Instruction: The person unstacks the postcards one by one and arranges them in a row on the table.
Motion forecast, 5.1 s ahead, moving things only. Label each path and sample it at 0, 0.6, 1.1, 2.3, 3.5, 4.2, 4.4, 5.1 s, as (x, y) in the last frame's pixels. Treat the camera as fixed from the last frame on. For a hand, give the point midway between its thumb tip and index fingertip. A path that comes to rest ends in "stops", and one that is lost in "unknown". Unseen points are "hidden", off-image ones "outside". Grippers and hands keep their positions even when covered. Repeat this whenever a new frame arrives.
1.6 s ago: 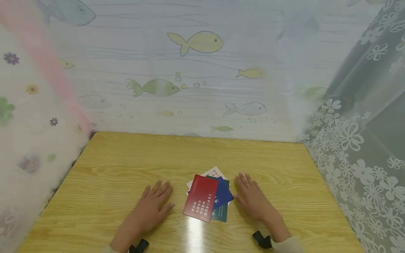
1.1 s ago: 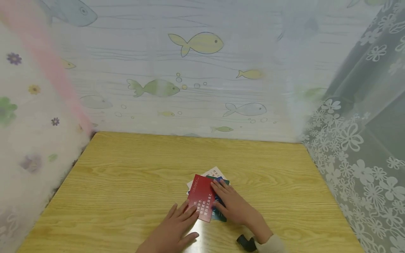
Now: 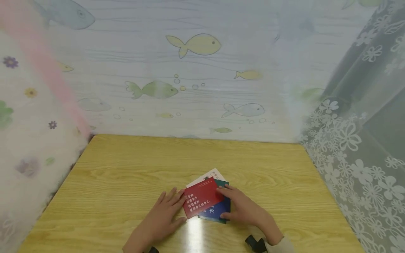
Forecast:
red postcard: (202, 197) (202, 197) (203, 198) (202, 194) (204, 186) (203, 181) (202, 179) (201, 172)
left hand: (185, 207) (185, 204) (185, 203) (183, 197) (184, 187) (184, 182) (183, 180) (183, 172)
right hand: (217, 202) (215, 190) (214, 190) (216, 190) (221, 186) (220, 182) (220, 180) (218, 172)

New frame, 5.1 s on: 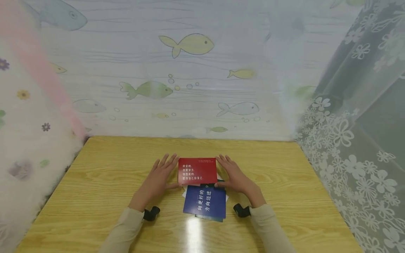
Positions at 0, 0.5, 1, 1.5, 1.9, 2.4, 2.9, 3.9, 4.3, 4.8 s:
red postcard: (197, 171) (198, 166) (197, 161) (194, 159) (192, 157) (190, 154) stops
left hand: (179, 171) (179, 166) (179, 161) (176, 160) unknown
right hand: (214, 171) (214, 166) (212, 161) (209, 159) (206, 156) (204, 154) stops

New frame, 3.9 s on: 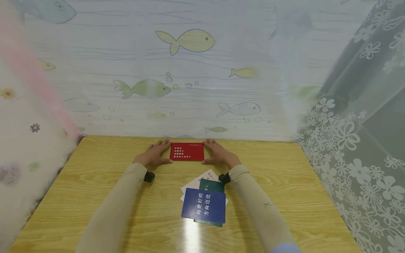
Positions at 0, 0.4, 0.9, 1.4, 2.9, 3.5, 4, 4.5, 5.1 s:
left hand: (170, 151) (170, 152) (170, 152) (170, 154) (186, 188) (188, 201) stops
right hand: (201, 152) (201, 152) (201, 152) (202, 152) (213, 185) (219, 206) stops

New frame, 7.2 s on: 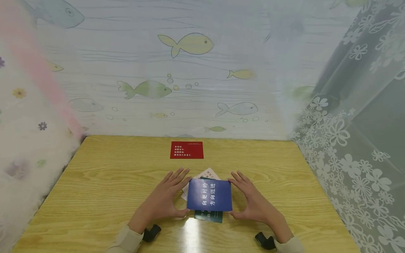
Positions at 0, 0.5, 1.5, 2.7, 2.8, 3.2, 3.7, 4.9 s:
blue postcard: (209, 195) (210, 193) (214, 187) (222, 167) (222, 166) (223, 161) (222, 157) (220, 150)
left hand: (189, 194) (191, 193) (196, 185) (205, 166) (206, 165) (206, 161) (206, 157) (205, 150)
right hand: (227, 195) (228, 194) (231, 187) (236, 169) (237, 168) (237, 162) (234, 158) (232, 151)

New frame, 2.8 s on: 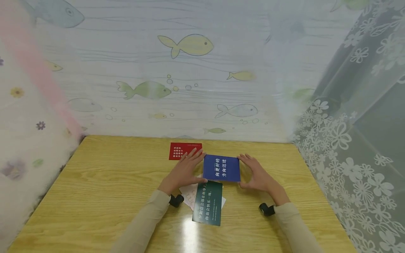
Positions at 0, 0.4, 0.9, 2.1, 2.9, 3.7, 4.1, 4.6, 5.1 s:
blue postcard: (221, 168) (222, 163) (221, 159) (219, 152) stops
left hand: (205, 167) (205, 163) (205, 159) (204, 152) (203, 153) (203, 153) (203, 153) (201, 165) (204, 211)
right hand: (236, 170) (236, 165) (234, 160) (231, 153) (230, 152) (230, 153) (230, 152) (221, 171) (208, 192)

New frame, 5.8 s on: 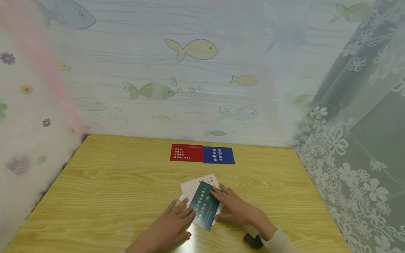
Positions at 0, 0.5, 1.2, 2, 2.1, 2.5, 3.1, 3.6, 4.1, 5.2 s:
dark green postcard: (204, 205) (194, 211) (195, 211) (194, 212) (194, 211) (192, 217) (192, 217) (192, 220) (192, 219) (196, 213)
pale pink postcard with red writing: (197, 186) (205, 190) (210, 199) stops
left hand: (192, 223) (173, 209) (178, 218) (175, 218) (175, 217) (173, 215) (176, 216) (176, 219) (175, 220) (177, 215)
right hand: (211, 204) (210, 216) (209, 202) (210, 206) (211, 207) (213, 208) (208, 217) (209, 220) (208, 217) (214, 211)

